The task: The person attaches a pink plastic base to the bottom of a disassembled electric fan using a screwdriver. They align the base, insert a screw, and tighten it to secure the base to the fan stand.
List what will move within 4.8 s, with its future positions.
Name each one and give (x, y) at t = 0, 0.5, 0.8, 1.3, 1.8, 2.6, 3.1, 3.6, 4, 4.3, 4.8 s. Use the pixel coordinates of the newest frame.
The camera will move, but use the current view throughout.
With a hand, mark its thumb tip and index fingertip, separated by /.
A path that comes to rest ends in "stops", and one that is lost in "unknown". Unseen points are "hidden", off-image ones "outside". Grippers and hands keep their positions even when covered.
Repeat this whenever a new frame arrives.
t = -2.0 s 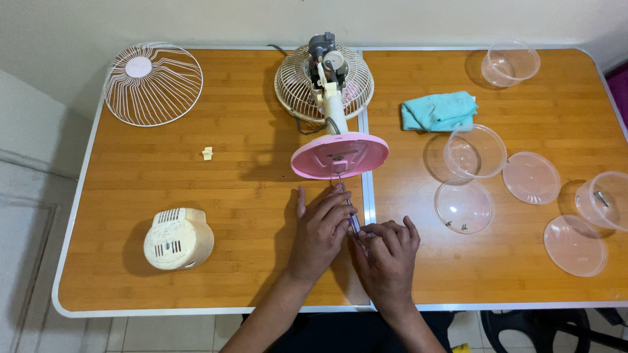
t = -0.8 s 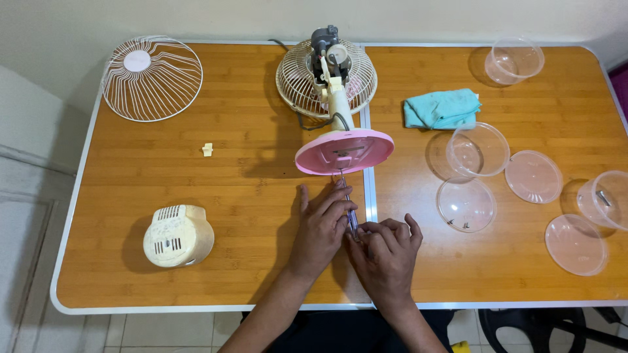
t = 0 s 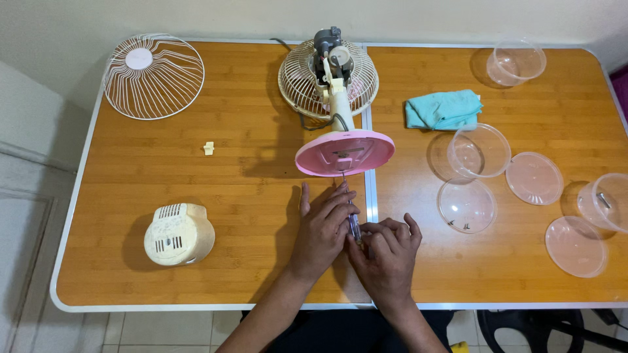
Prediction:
purple-handled screwdriver: (351, 214) (352, 214) (352, 215) (353, 214) (352, 214) (351, 213) (362, 228) (386, 234) (390, 232) (396, 230) (382, 234)
left hand: (350, 218)/(357, 214) (349, 219)/(355, 213) (348, 218)/(354, 213) (348, 218)/(353, 211) (346, 218)/(352, 212) (346, 218)/(354, 209) (355, 222)/(358, 218) (373, 237)/(384, 228) (382, 235)/(389, 223) (414, 238)/(420, 224) (474, 234)/(481, 214)
right hand: (349, 238)/(363, 239) (350, 238)/(364, 238) (349, 238)/(364, 239) (349, 238)/(362, 236) (349, 238)/(361, 235) (348, 237)/(362, 239) (370, 242)/(379, 235) (419, 243)/(424, 227) (426, 244)/(437, 226) (479, 235)/(485, 227) (487, 223)/(494, 218)

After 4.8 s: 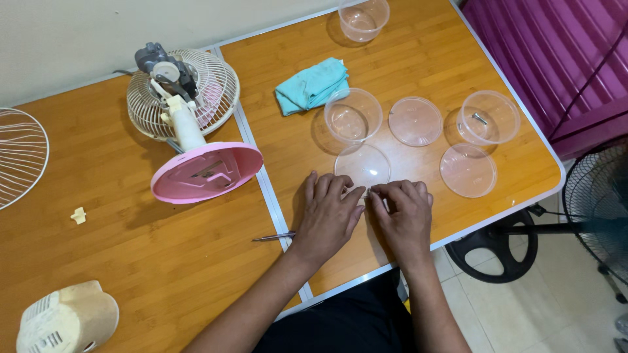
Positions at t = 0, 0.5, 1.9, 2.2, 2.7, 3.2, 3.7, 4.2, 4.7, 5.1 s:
purple-handled screwdriver: (285, 235) (285, 235) (285, 235) (285, 235) (285, 235) (285, 235) (285, 235) (285, 235) (302, 238) (312, 233)
small metal screw: (369, 192) hidden (229, 173) (226, 166) (223, 166) (222, 169) (221, 170) hidden hidden hidden
left hand: (363, 210)/(363, 189) (365, 211)/(364, 194) (225, 204)/(214, 179) (225, 203)/(214, 173) (223, 203)/(212, 173) (222, 201)/(213, 173) (219, 202)/(212, 177) (218, 206)/(211, 176) (283, 251)/(281, 230) (296, 246)/(301, 229)
right hand: (372, 196)/(375, 189) (369, 193)/(374, 189) (229, 181)/(225, 169) (228, 176)/(225, 165) (224, 173)/(220, 165) (225, 171)/(229, 165) (227, 170)/(233, 165) (240, 182)/(244, 174) (314, 252)/(310, 221) (313, 247)/(315, 232)

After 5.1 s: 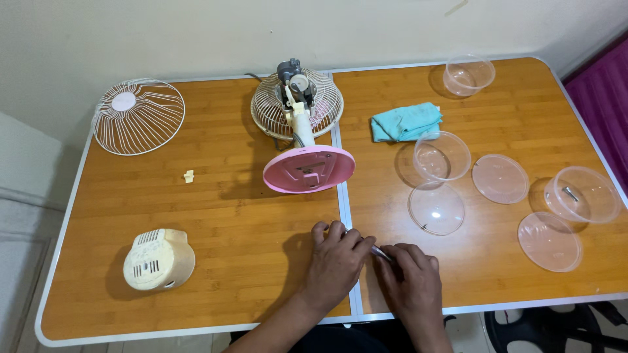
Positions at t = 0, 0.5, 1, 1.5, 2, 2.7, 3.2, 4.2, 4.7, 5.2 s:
purple-handled screwdriver: (374, 249) (352, 218) (344, 208) stops
left hand: (364, 254)/(373, 239) (348, 230)/(356, 211) (337, 219)/(346, 200) (336, 217)/(344, 199) (339, 217)/(345, 202) (337, 219)/(345, 202) (337, 218)/(345, 203) (340, 218)/(350, 199) (337, 216)/(338, 203) (336, 217)/(343, 204)
right hand: (379, 260)/(385, 246) (355, 254)/(365, 239) (343, 246)/(354, 233) (342, 246)/(352, 233) (343, 245)/(353, 230) (342, 245)/(352, 233) (342, 245)/(352, 232) (347, 244)/(351, 237) (338, 247)/(350, 240) (337, 245)/(350, 238)

